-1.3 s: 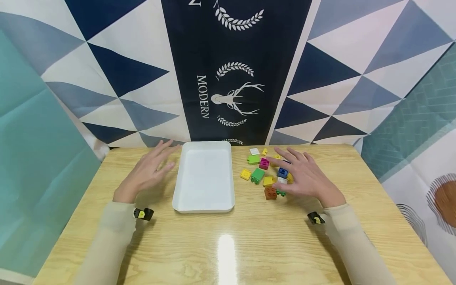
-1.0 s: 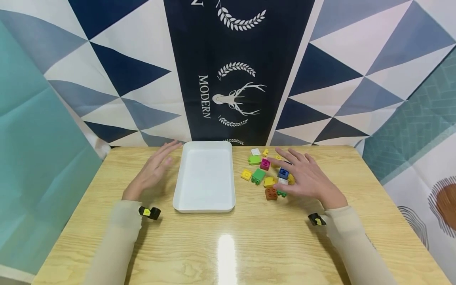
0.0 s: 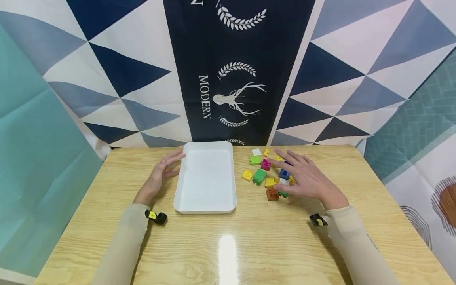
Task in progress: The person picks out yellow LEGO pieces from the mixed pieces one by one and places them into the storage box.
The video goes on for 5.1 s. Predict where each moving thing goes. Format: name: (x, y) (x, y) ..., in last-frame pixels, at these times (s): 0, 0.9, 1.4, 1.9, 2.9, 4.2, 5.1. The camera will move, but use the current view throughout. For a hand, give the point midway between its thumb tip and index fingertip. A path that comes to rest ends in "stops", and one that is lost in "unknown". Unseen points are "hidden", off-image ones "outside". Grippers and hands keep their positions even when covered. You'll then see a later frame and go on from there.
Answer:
left hand: (183, 156) (185, 161) (190, 167) stops
right hand: (280, 174) (280, 174) (283, 171) (285, 169) (304, 164) (299, 184) (298, 184)

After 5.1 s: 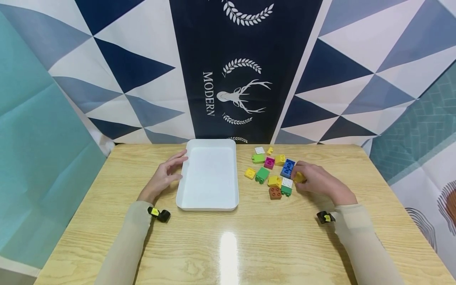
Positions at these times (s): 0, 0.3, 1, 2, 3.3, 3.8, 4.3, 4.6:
yellow rounded LEGO brick: (299, 177) (299, 177) (298, 178) (299, 168) (298, 166) (295, 165) (286, 156) (282, 153)
right hand: (302, 183) (301, 183) (300, 183) (301, 172) (298, 168) (295, 166) (289, 158) (285, 156)

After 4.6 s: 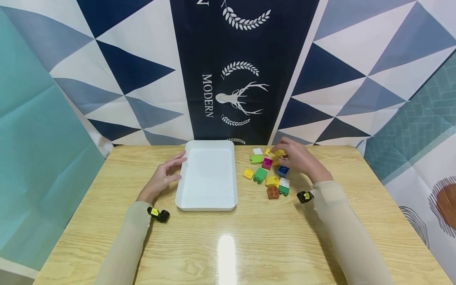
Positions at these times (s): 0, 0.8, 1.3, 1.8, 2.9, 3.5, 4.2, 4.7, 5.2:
yellow rounded LEGO brick: (279, 154) (264, 149) (253, 148) (241, 149) (224, 144) (224, 145) (221, 154) (219, 160) (219, 165)
right hand: (282, 156) (265, 152) (255, 151) (243, 152) (226, 148) (228, 151) (226, 160) (226, 167) (226, 170)

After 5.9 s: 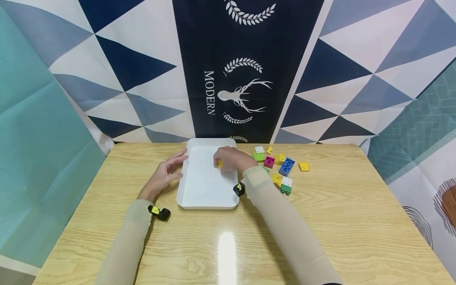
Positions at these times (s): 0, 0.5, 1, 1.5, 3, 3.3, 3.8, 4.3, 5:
right hand: (228, 170) (227, 170) (222, 169) (222, 165) (225, 163) (228, 163) (236, 161) (243, 160) (254, 160)

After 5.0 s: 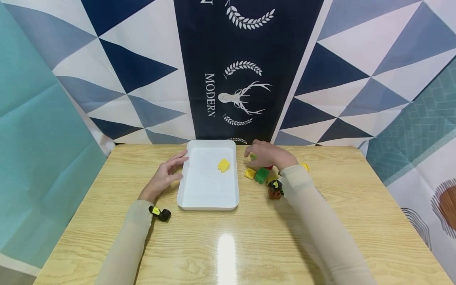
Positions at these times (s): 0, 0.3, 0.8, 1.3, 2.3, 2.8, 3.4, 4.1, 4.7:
right hand: (254, 162) (258, 162) (266, 162) (274, 162) (279, 163) stops

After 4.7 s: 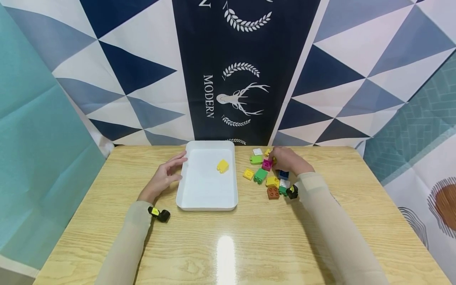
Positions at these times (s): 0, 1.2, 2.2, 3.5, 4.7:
yellow square LEGO brick: (274, 161) (274, 160) (273, 156) (273, 146) (262, 148)
right hand: (278, 166) (277, 167) (277, 162) (278, 152) (266, 155)

